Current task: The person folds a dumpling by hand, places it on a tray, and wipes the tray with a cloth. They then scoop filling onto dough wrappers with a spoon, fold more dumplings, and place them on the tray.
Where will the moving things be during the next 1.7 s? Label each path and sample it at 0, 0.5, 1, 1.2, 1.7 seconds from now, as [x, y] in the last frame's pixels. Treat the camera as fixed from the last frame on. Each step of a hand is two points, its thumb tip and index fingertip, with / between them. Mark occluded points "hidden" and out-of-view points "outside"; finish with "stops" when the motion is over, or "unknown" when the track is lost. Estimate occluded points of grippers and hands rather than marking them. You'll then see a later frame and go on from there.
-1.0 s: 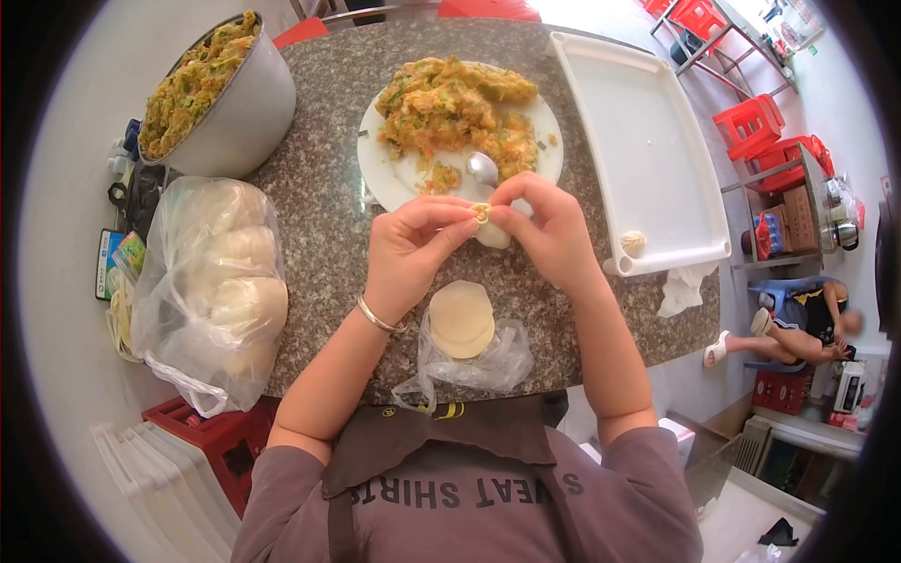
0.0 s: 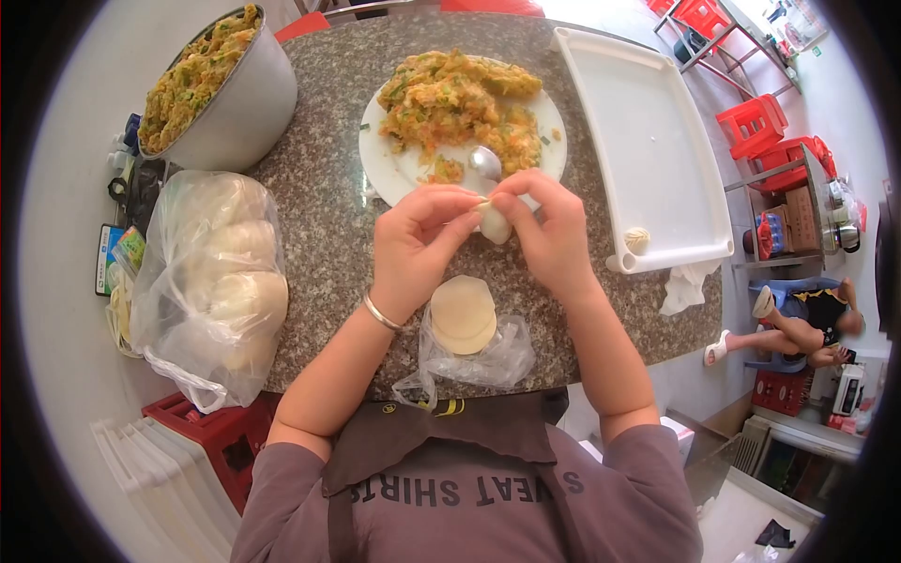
left hand: [473, 217]/[472, 200] [471, 220]/[472, 207] [468, 212]/[474, 204] [467, 214]/[474, 200] [461, 205]/[497, 203]
right hand: [494, 204]/[499, 199] [489, 210]/[493, 204] [485, 210]/[492, 206] [484, 210]/[494, 208] [512, 197]/[506, 193]

